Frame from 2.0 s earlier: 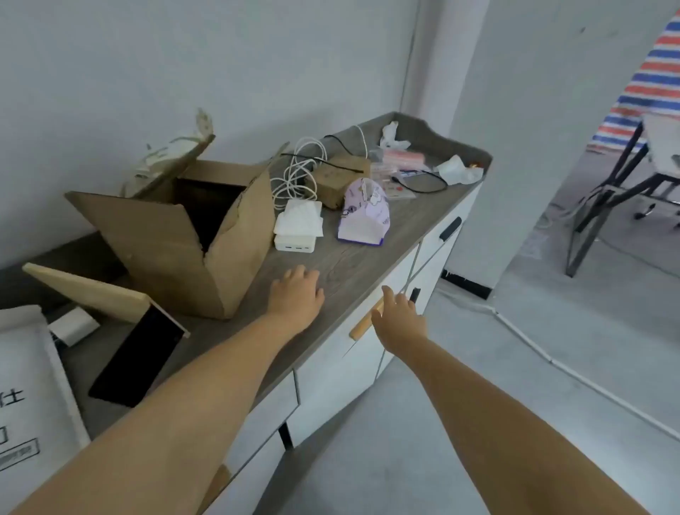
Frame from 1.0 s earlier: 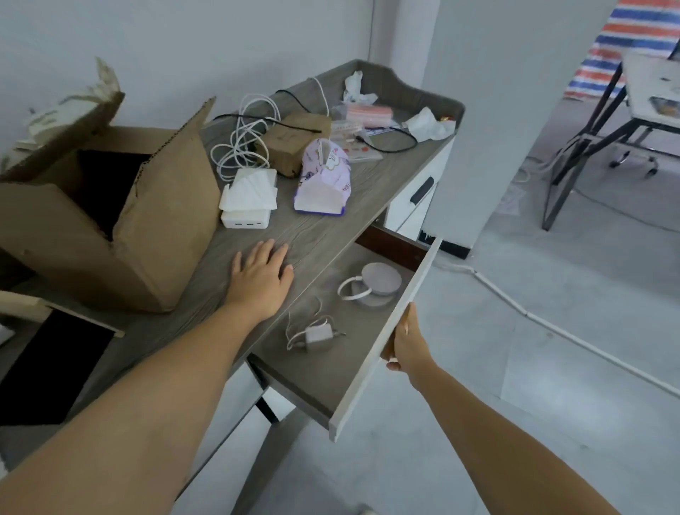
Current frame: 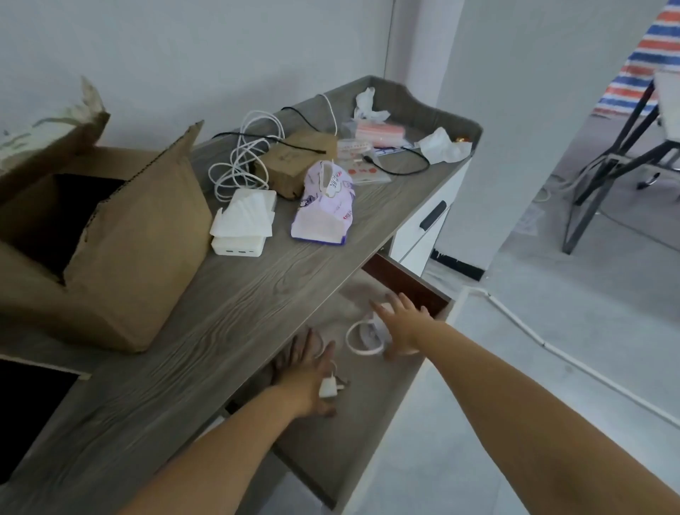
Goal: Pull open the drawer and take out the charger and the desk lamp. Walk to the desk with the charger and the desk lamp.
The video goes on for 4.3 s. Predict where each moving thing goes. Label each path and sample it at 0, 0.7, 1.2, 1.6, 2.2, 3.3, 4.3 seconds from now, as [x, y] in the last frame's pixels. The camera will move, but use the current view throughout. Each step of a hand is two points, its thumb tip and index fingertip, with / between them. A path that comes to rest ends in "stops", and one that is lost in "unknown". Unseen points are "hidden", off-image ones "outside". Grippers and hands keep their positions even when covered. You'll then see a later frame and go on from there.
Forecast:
white-fronted drawer with wooden handle: [402, 406] [402, 406] [402, 406] [405, 401] [318, 360] [321, 326] hidden
white charger with cable: [328, 388] [339, 387] [341, 293] [280, 293] [271, 285] [560, 365] outside
white gooseneck desk lamp: [374, 334] [377, 328] [494, 335] [439, 404] [359, 342] [653, 415] outside
left hand: [333, 406]/[332, 336] [320, 391]/[332, 364] [331, 292]/[345, 251] [287, 301]/[290, 268] [288, 297]/[287, 263] [529, 362]/[531, 335] outside
right hand: [384, 356]/[371, 296] [393, 340]/[369, 293] [463, 318]/[494, 320] [424, 370]/[423, 379] [351, 316]/[365, 330] [628, 399]/outside outside

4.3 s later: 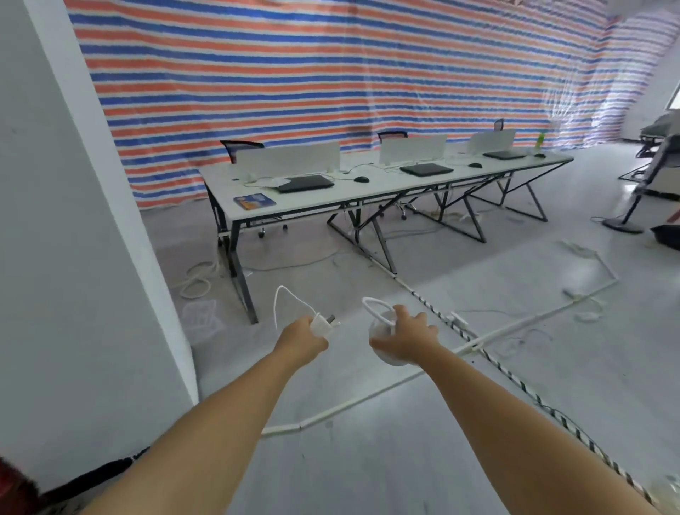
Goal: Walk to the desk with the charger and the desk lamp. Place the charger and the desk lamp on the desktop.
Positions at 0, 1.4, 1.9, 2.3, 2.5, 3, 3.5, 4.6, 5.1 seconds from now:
white charger with cable: [321, 326] [404, 178] [442, 169] [466, 166] [479, 163] [500, 153] [509, 152] [483, 156] [483, 160]
white gooseneck desk lamp: [384, 336] [427, 188] [461, 178] [486, 172] [495, 171] [518, 161] [526, 154] [491, 154] [488, 159]
left hand: [324, 341]/[320, 330] [404, 183]/[403, 183] [442, 173]/[442, 173] [466, 170]/[466, 170] [478, 167]/[478, 168] [503, 154]/[499, 156] [510, 155]/[508, 155] [483, 159]/[478, 159] [488, 165]/[479, 163]
right hand: [369, 339]/[391, 314] [421, 185]/[433, 183] [457, 174]/[467, 174] [482, 170]/[491, 169] [491, 169]/[499, 168] [513, 159]/[521, 159] [522, 154]/[526, 154] [493, 156]/[490, 155] [490, 161]/[487, 159]

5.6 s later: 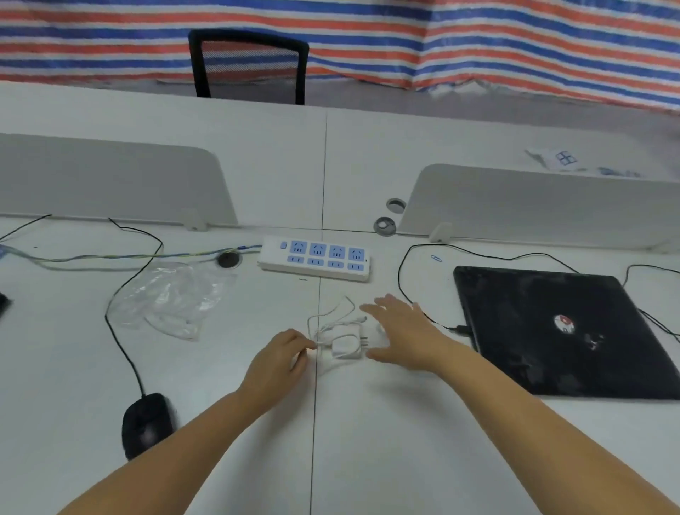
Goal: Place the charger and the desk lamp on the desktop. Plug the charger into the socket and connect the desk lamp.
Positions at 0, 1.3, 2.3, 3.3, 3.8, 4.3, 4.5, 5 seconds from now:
white charger with cable: [346, 342] [331, 328] [397, 267] [336, 249] [335, 255] [330, 251] [334, 255] [338, 256]
left hand: [303, 352]/[315, 346] [315, 345]/[324, 337] [249, 330]/[259, 312] [306, 367]/[297, 400] [300, 335]/[304, 356] [327, 320]/[336, 332] [351, 332]/[361, 346] [357, 347]/[364, 362]
right hand: [366, 345]/[363, 304] [328, 313]/[322, 319] [397, 248]/[395, 277] [341, 252]/[340, 239] [340, 263]/[340, 247] [360, 263]/[366, 237] [433, 300]/[432, 284] [395, 361]/[417, 310]

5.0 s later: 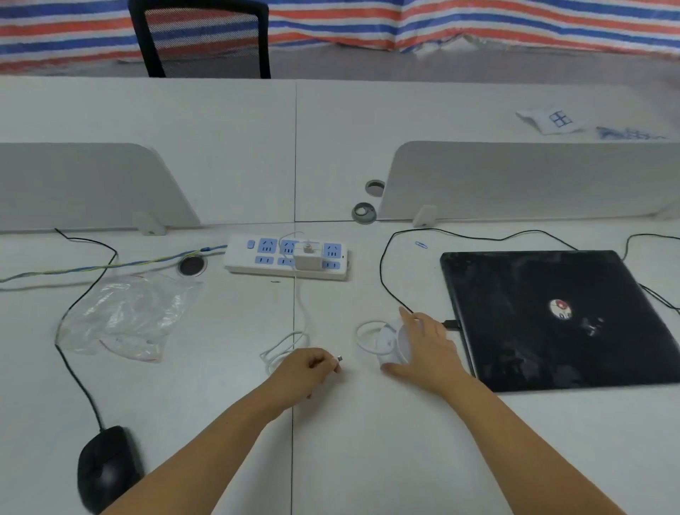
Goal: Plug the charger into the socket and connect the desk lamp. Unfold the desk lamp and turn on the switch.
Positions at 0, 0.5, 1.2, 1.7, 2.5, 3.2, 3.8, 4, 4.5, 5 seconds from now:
white charger with cable: [308, 257] [307, 258] [301, 272] [303, 270] [305, 263] [307, 257] stops
white gooseneck desk lamp: [393, 343] [395, 322] [388, 335] [379, 337] [372, 340] [384, 350] [387, 345] [390, 338] [400, 312] [389, 312]
left hand: [335, 357]/[342, 374] [340, 336]/[348, 341] [342, 324]/[325, 370] [346, 326]/[325, 365] [344, 342]/[342, 366] [338, 368]/[338, 370] [400, 365]/[386, 313] stops
right hand: [380, 366]/[402, 307] [378, 345]/[392, 292] [364, 378]/[378, 292] [363, 383]/[368, 298] [364, 379]/[362, 310] [383, 378]/[383, 313] [393, 362]/[389, 313] [401, 348]/[391, 307] [423, 300]/[395, 256] [434, 295]/[396, 252]

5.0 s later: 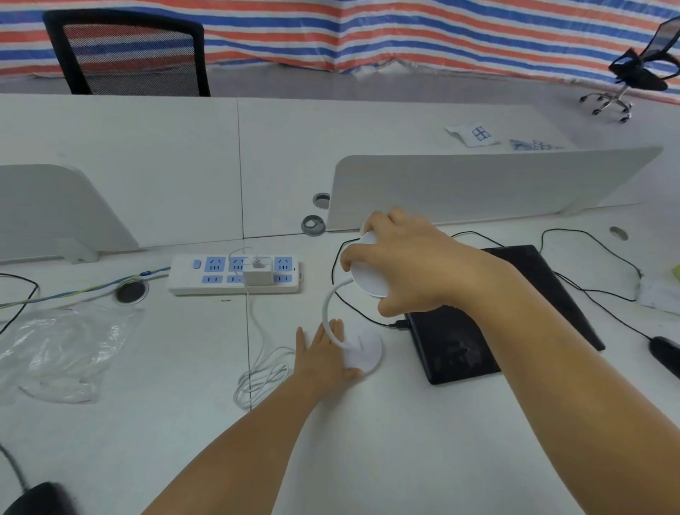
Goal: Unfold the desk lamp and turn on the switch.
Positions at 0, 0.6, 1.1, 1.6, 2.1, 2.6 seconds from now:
white gooseneck desk lamp: [342, 319] [334, 298] [333, 295] [334, 290] stops
left hand: [359, 365]/[339, 316] [359, 364]/[338, 315] [360, 364]/[337, 315] [359, 364]/[336, 311] [351, 447]/[352, 418] [351, 447]/[352, 412]
right hand: [377, 296]/[339, 259] [445, 263]/[455, 235] [419, 232]/[397, 233] [437, 244]/[424, 241] [391, 364]/[389, 343] [370, 362]/[375, 332]

